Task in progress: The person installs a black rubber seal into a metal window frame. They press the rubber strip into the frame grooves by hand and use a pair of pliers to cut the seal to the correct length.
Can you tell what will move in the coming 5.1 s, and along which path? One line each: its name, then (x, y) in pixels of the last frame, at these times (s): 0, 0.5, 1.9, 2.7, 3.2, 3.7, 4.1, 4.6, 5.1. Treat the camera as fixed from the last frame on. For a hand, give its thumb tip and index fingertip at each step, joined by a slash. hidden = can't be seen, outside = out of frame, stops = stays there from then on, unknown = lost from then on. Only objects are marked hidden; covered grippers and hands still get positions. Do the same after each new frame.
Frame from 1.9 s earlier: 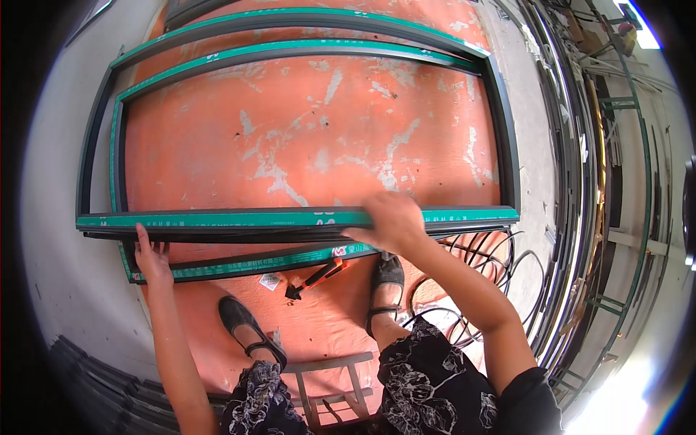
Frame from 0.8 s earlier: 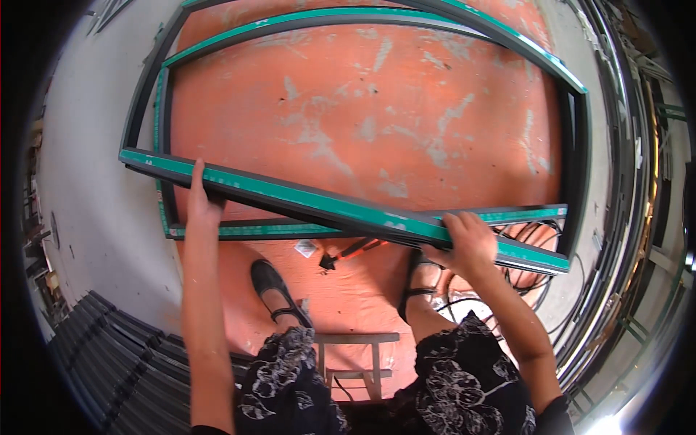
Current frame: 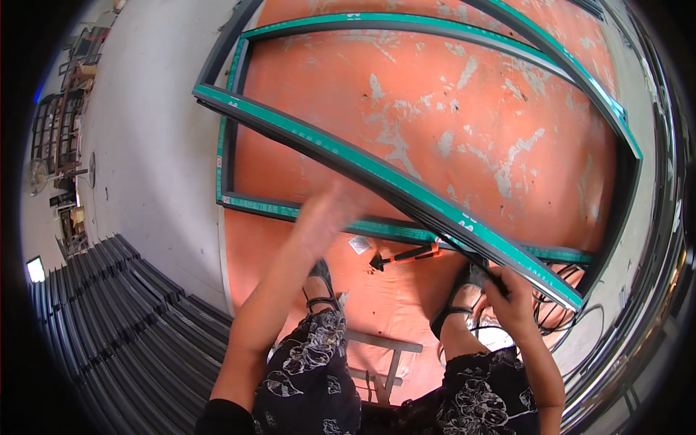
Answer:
metal window frame with green tape: (397, 183) (397, 183) (397, 183) (397, 183) (397, 183) (375, 165) stops
long black rubber seal strip: (478, 264) (385, 318) (411, 223) (361, 230) (380, 218) (370, 196) stops
left hand: (335, 185)/(351, 190) (162, 206)/(165, 197) outside (359, 433)/outside (277, 182)/(282, 183) (270, 135)/(277, 132) (272, 132)/(281, 131) (270, 136)/(280, 133) (281, 138)/(290, 138)
right hand: (486, 288)/(487, 278) (512, 345)/(517, 341) (462, 258)/(463, 248) (431, 273)/(429, 263) (464, 286)/(464, 278) (484, 264)/(479, 264) (480, 261)/(475, 260) (483, 261)/(476, 255) (482, 257)/(476, 254)

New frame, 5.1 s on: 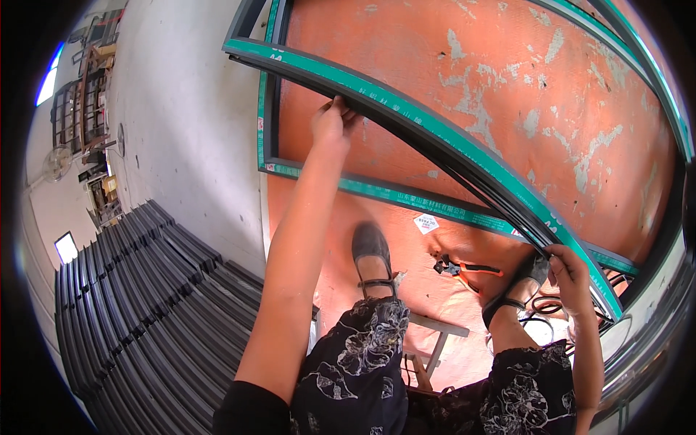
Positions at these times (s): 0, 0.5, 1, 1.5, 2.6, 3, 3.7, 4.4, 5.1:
metal window frame with green tape: (457, 141) (463, 144) (466, 148) (468, 152) (484, 164) (490, 168) (497, 172) (487, 168) (486, 168)
long black rubber seal strip: (457, 176) (462, 177) (465, 185) (469, 179) (484, 194) (489, 200) (494, 207) (494, 205) (499, 207)
left hand: (338, 97)/(349, 97) (357, 108)/(366, 107) (368, 110)/(379, 112) (385, 119)/(395, 119) (410, 130)/(415, 131) (420, 138)/(423, 136) (435, 153)/(437, 150) (429, 146)/(432, 147) (448, 162)/(448, 157)
right hand: (553, 259)/(547, 254) (554, 258)/(549, 252) (550, 259)/(545, 251) (553, 255)/(549, 245) (548, 255)/(543, 245) (546, 255)/(541, 244) (540, 256)/(536, 246) stops

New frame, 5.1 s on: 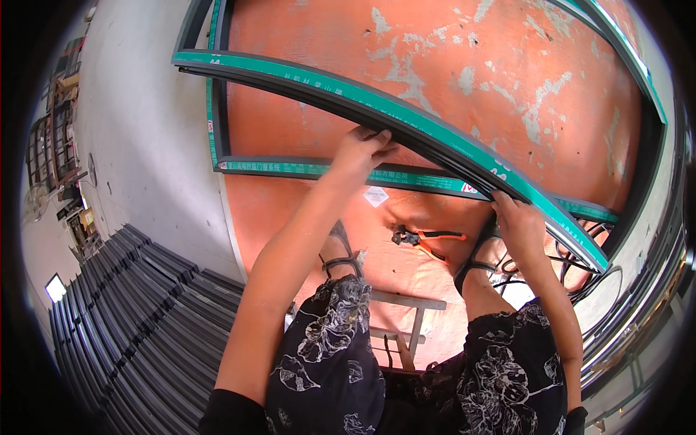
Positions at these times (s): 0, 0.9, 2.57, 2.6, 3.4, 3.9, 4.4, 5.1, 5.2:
metal window frame with green tape: (408, 120) (421, 126) (393, 116) (393, 113) (353, 17) (350, 16) (359, 26) stops
long black rubber seal strip: (446, 166) (461, 170) (473, 180) (474, 178) (409, 99) (386, 112) (384, 117) (389, 113) (389, 112)
left hand: (386, 130)/(387, 126) (421, 149)/(418, 140) (376, 124)/(385, 123) (374, 123)/(384, 122) (344, 39)/(359, 39) (320, 20)/(339, 16) (321, 20)/(335, 13) (312, 13)/(327, 11) (313, 16)/(327, 12)
right hand: (499, 207)/(497, 196) (496, 206)/(496, 194) (546, 229)/(574, 214) (545, 232)/(575, 215) (448, 136)/(437, 109) (439, 170)/(421, 176) (430, 175)/(416, 186) (439, 168)/(424, 176) (441, 168)/(426, 177)

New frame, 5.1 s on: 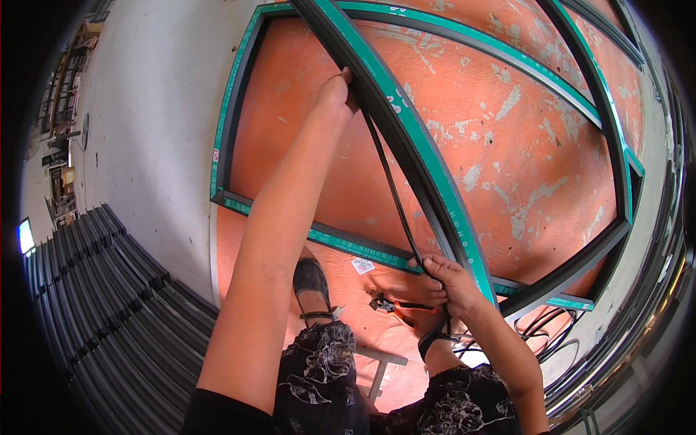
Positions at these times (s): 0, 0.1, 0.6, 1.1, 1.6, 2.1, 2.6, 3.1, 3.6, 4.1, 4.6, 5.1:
metal window frame with green tape: (385, 96) (385, 97) (386, 96) (387, 96) (388, 95) (389, 95) (385, 93) (387, 93) (385, 95) (384, 93) (386, 91) (373, 82)
long black rubber seal strip: (396, 198) (396, 197) (415, 207) (415, 210) (420, 217) (422, 220) (423, 223) (425, 224) (426, 230) (432, 243) (437, 252) (439, 288)
left hand: (346, 67)/(361, 68) (346, 70)/(360, 70) (346, 77)/(362, 74) (359, 90)/(376, 93) (367, 104)/(376, 108) (375, 117)/(379, 122) (385, 131)/(391, 136) (399, 156)/(404, 164) (405, 165)/(409, 173) (413, 181)/(415, 187) (412, 178)/(416, 183) (376, 132)/(384, 137)
right hand: (430, 259)/(414, 264) (431, 260)/(416, 265) (448, 257)/(430, 261) (445, 255)/(427, 257) (445, 256)/(429, 257) (444, 252)/(428, 253) (442, 251)/(427, 253) (443, 250)/(426, 251) (440, 248)/(426, 249) (442, 261)/(434, 256) (443, 284)/(442, 274) (455, 322)/(456, 312)

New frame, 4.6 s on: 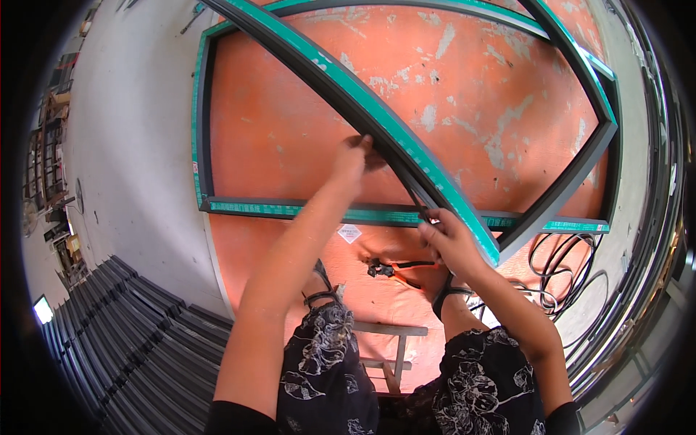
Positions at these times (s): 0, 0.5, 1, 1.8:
metal window frame with green tape: (318, 63) (301, 58) stops
long black rubber seal strip: (413, 198) (424, 234) (426, 237) (426, 240)
left hand: (368, 135)/(375, 140) (324, 104)/(335, 108) (332, 110)/(341, 115) (350, 136)/(359, 140)
right hand: (427, 227)/(425, 220) (453, 267)/(451, 256) (449, 270)/(442, 265) (444, 265)/(438, 262)

